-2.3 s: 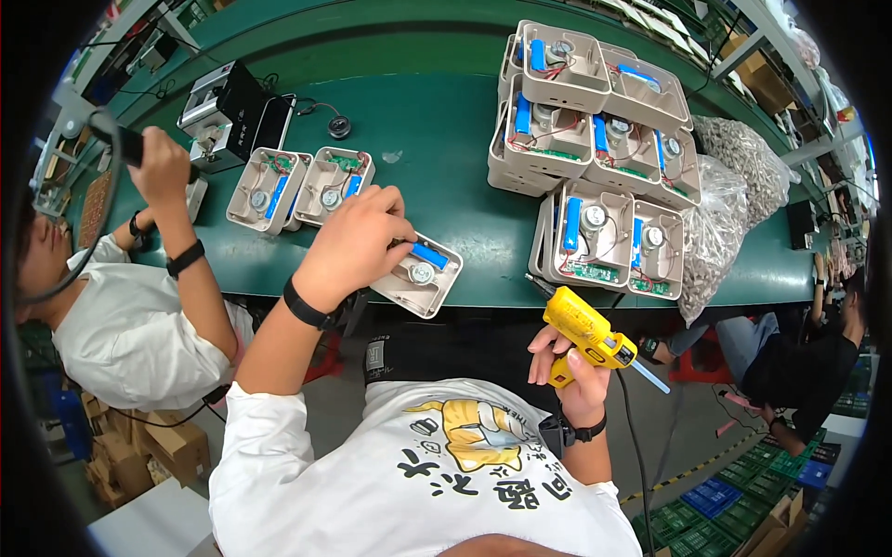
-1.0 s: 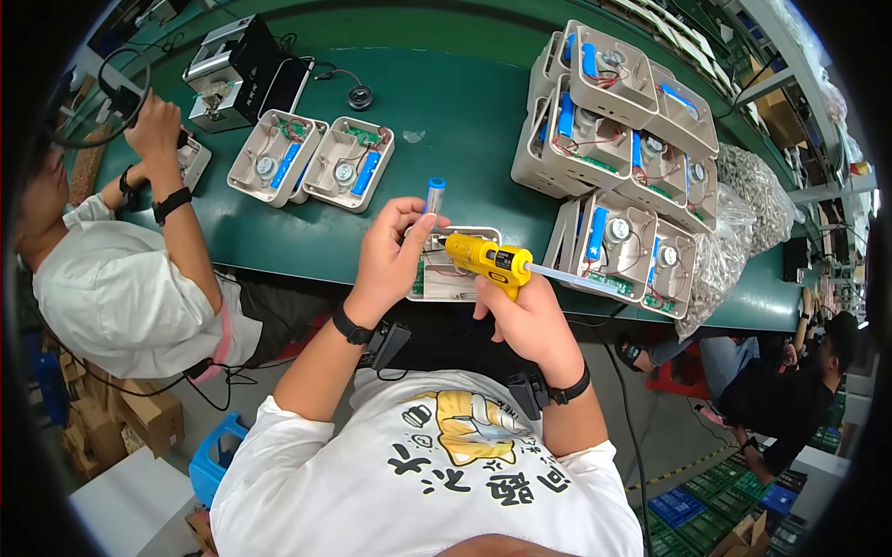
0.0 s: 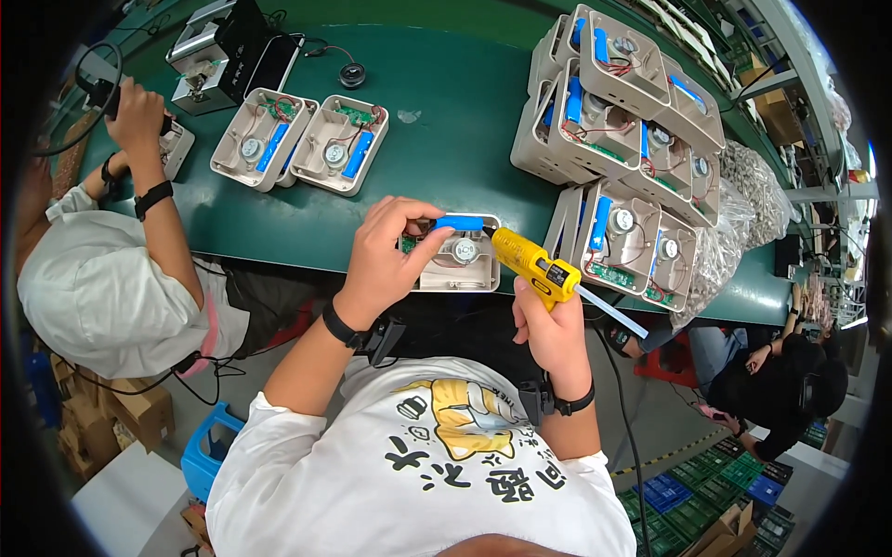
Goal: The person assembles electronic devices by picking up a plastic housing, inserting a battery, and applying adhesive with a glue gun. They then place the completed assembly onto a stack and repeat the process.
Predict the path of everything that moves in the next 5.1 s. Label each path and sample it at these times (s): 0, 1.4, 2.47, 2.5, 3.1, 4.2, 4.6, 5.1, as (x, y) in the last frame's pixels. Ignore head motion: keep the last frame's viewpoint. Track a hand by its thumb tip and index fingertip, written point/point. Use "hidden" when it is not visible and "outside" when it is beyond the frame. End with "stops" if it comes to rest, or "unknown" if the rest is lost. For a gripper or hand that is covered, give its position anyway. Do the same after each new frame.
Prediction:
yellow glue gun: (537, 267) (543, 276) (535, 282) (529, 280) (502, 257) (635, 349) (673, 375) (667, 375)
beige plastic housing: (454, 256) (452, 256) (456, 257) (456, 256) (453, 257) (494, 91) (706, 174) (689, 169)
blue battery: (459, 223) (462, 230) (451, 229) (451, 229) (451, 229) (509, 60) (726, 155) (696, 149)
left hand: (447, 234)/(438, 217) (435, 224)/(442, 213) (424, 236)/(449, 211) (423, 237)/(449, 212) (419, 240)/(448, 212) (513, 163)/(475, 33) (691, 207)/(740, 136) (605, 214)/(640, 149)
right hand: (518, 284)/(513, 278) (526, 289)/(519, 286) (522, 296)/(516, 286) (514, 294)/(508, 285) (485, 276)/(479, 269) (621, 366)/(604, 356) (658, 393)/(641, 381) (651, 392)/(635, 379)

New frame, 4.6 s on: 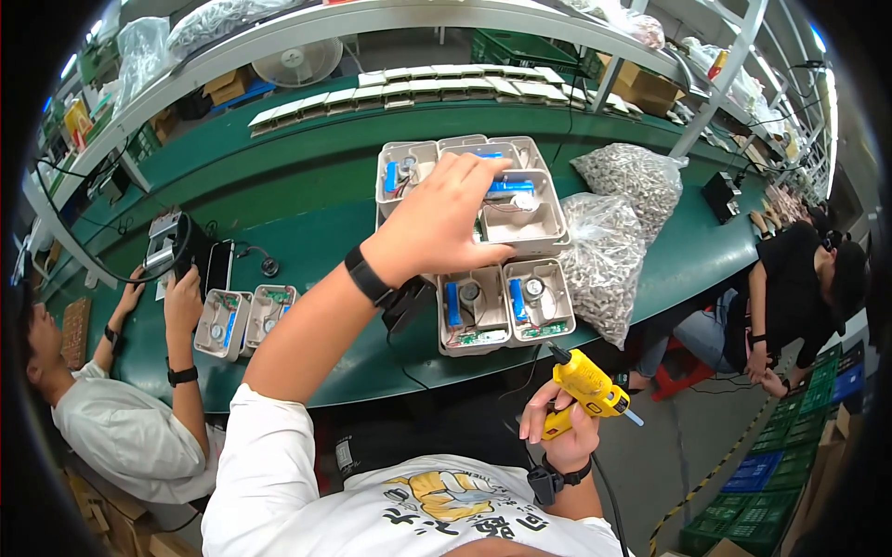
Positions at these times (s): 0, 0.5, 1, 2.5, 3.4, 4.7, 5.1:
yellow glue gun: (588, 386) (589, 389) (516, 369) (442, 371) (421, 367) (438, 367) (444, 376)
beige plastic housing: (269, 317) (269, 317) (269, 317) (269, 317) (269, 317) (356, 379) (362, 380)
blue battery: (289, 322) (289, 322) (289, 322) (355, 340) (349, 345) (371, 365) (375, 365)
left hand: (503, 248)/(503, 164) (427, 297)/(410, 242) (299, 357)/(273, 339) (350, 365)/(341, 367) (337, 362)/(330, 365) (352, 366)/(347, 365) (356, 369)/(360, 356)
right hand: (580, 408)/(559, 407) (580, 411)/(559, 408) (517, 393)/(497, 394) (435, 389)/(424, 383) (408, 385)/(409, 388) (430, 385)/(426, 381) (433, 388)/(432, 388)

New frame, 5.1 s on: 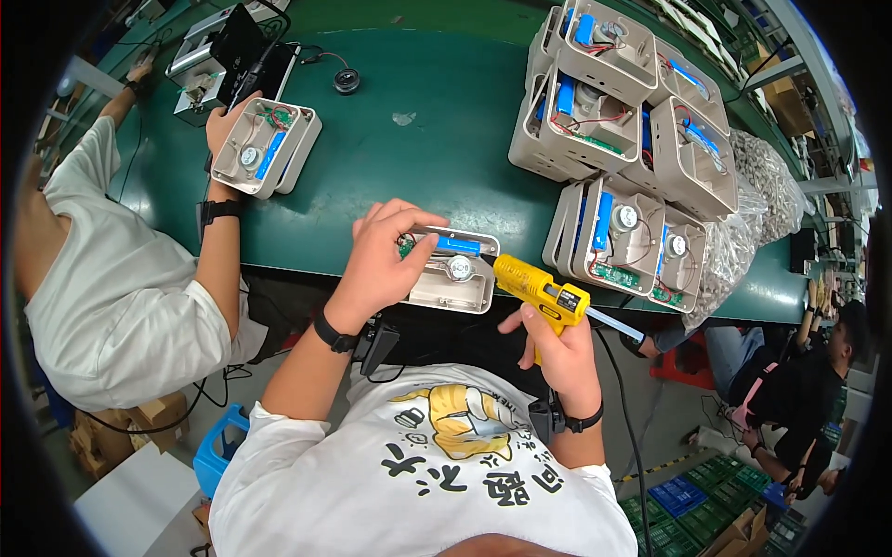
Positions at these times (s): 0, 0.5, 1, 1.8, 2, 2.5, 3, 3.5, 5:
yellow glue gun: (541, 292) (539, 295) (491, 269) (539, 283) (556, 304) (611, 339) (709, 412) (697, 401) (604, 320)
beige plastic housing: (450, 270) (450, 271) (449, 271) (438, 249) (414, 223) (443, 216) (698, 298) (699, 263) (693, 261)
blue battery: (457, 245) (454, 246) (445, 242) (437, 225) (399, 202) (409, 220) (688, 266) (676, 256) (677, 252)
beige plastic housing: (258, 146) (258, 146) (258, 146) (258, 146) (258, 146) (258, 146) (258, 146) (258, 146) (431, 223)
blue battery: (270, 156) (270, 156) (270, 156) (270, 156) (270, 156) (270, 156) (270, 156) (270, 156) (454, 225)
left hand: (431, 242)/(441, 227) (426, 243)/(437, 227) (410, 254)/(435, 220) (389, 232)/(417, 210) (382, 233)/(373, 190) (449, 273)/(430, 159) (658, 334)/(735, 271) (662, 306)/(710, 262) (420, 254)/(381, 202)
right hand: (525, 304)/(517, 298) (521, 310)/(513, 302) (480, 296)/(476, 295) (522, 303)/(510, 282) (541, 322)/(526, 305) (595, 358)/(579, 346) (692, 429)/(679, 418) (683, 416)/(670, 405) (594, 345)/(577, 339)

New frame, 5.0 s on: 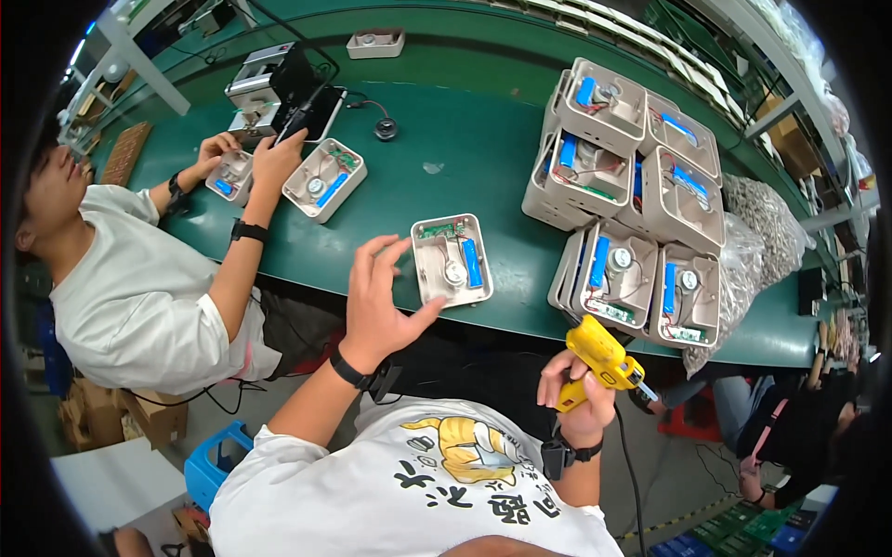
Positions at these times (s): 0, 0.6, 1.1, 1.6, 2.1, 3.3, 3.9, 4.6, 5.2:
yellow glue gun: (602, 355) (591, 357) (547, 330) (511, 293) (479, 267) (533, 295) (524, 277) (527, 294) (487, 282)
beige plastic housing: (452, 260) (458, 286) (436, 295) (445, 280) (445, 280) (452, 280) stops
blue battery: (471, 263) (474, 273) (452, 273) (436, 229) (433, 233) (440, 254) (446, 250) (442, 248) (413, 250)
left hand: (439, 287)/(410, 236) (448, 259)/(442, 253) (427, 276)/(416, 271) (422, 254)/(416, 252) (420, 248)/(414, 247) (436, 259)/(434, 249) (433, 256)/(439, 243) (434, 254)/(443, 242) (421, 267)/(444, 238)
right hand: (592, 377)/(577, 374) (579, 378)/(566, 374) (533, 350)/(522, 346) (501, 308)/(489, 304) (470, 290)/(468, 298) (514, 310)/(511, 305) (509, 294)/(506, 295) (509, 309)/(508, 308) (472, 300)/(470, 307)

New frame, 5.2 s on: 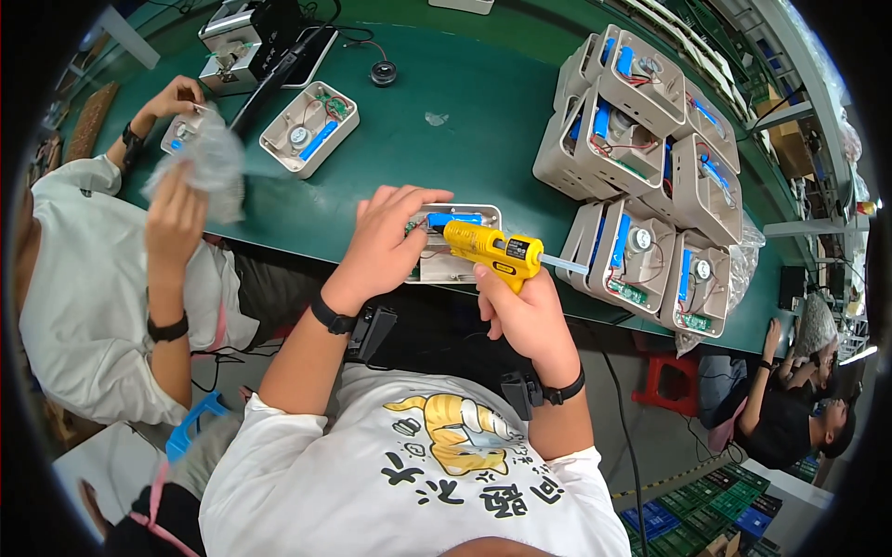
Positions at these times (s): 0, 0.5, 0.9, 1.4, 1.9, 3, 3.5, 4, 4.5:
yellow glue gun: (493, 249) (485, 240) (578, 286) (632, 364) (694, 412) (687, 395) (687, 403) (637, 381) (601, 361)
beige plastic housing: (452, 246) (445, 244) (438, 212) (457, 183) (753, 160) (733, 147) stops
blue battery: (454, 219) (454, 219) (407, 207) (485, 208) (778, 181) (727, 134) stops
beige plastic housing: (461, 4) (461, 4) (461, 4) (461, 4) (461, 4) (461, 4) outside (443, 210) (434, 206)
blue battery: hidden hidden hidden hidden hidden hidden outside (436, 230) (439, 218)
left hand: (417, 230)/(445, 197) (410, 228)/(438, 200) (426, 234)/(394, 180) (447, 236)/(435, 118) (716, 204)/(760, 90) (481, 36)/(479, 25) outside (423, 240)/(405, 245) (433, 254)/(422, 246)
right hand: (478, 269)/(473, 276) (476, 260)/(470, 257) (559, 300)/(543, 279) (614, 379)/(598, 364) (680, 423)/(670, 410) (673, 408)/(659, 392) (677, 411)/(664, 396) (619, 396)/(606, 383) (584, 377)/(571, 366)

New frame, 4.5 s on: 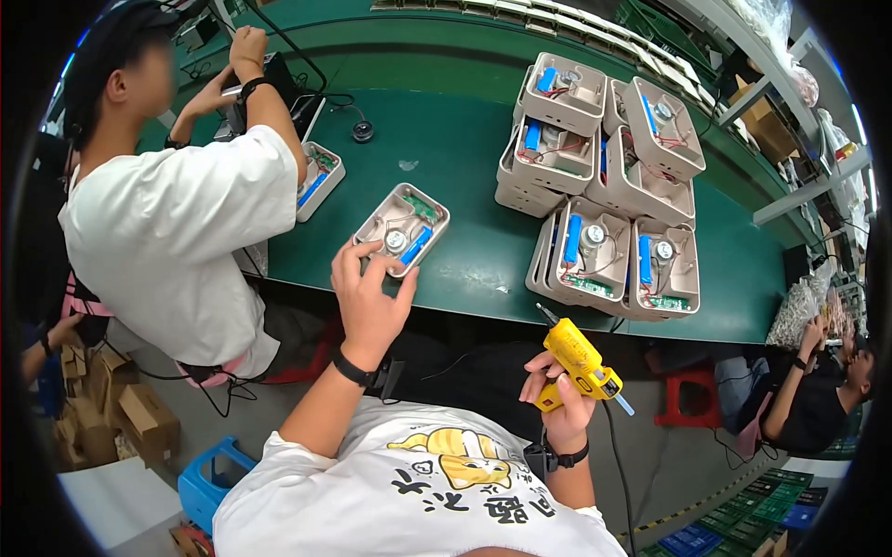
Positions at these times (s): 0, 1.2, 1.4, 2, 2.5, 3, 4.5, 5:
yellow glue gun: (580, 362) (531, 317) (494, 275) (502, 279) (524, 295) (530, 301) (500, 290) (492, 283)
beige plastic housing: (401, 230) (437, 260) (437, 260) (437, 260) (437, 260) (437, 260) (437, 271) (432, 266)
blue battery: (415, 246) (447, 224) (429, 208) (440, 219) (459, 249) (460, 256) (445, 259) (445, 259)
left hand: (413, 279)/(401, 271) (434, 241)/(421, 240) (414, 224)/(410, 229) (426, 236)/(415, 236) (442, 253)/(444, 242) (448, 260)/(443, 253) (427, 266)/(442, 248) (416, 271)/(439, 245)
right hand: (563, 379)/(551, 370) (512, 333)/(501, 316) (485, 293)/(476, 277) (488, 295)/(483, 291) (506, 310)/(504, 305) (513, 316)/(506, 308) (487, 302)/(484, 298) (476, 302)/(475, 302)

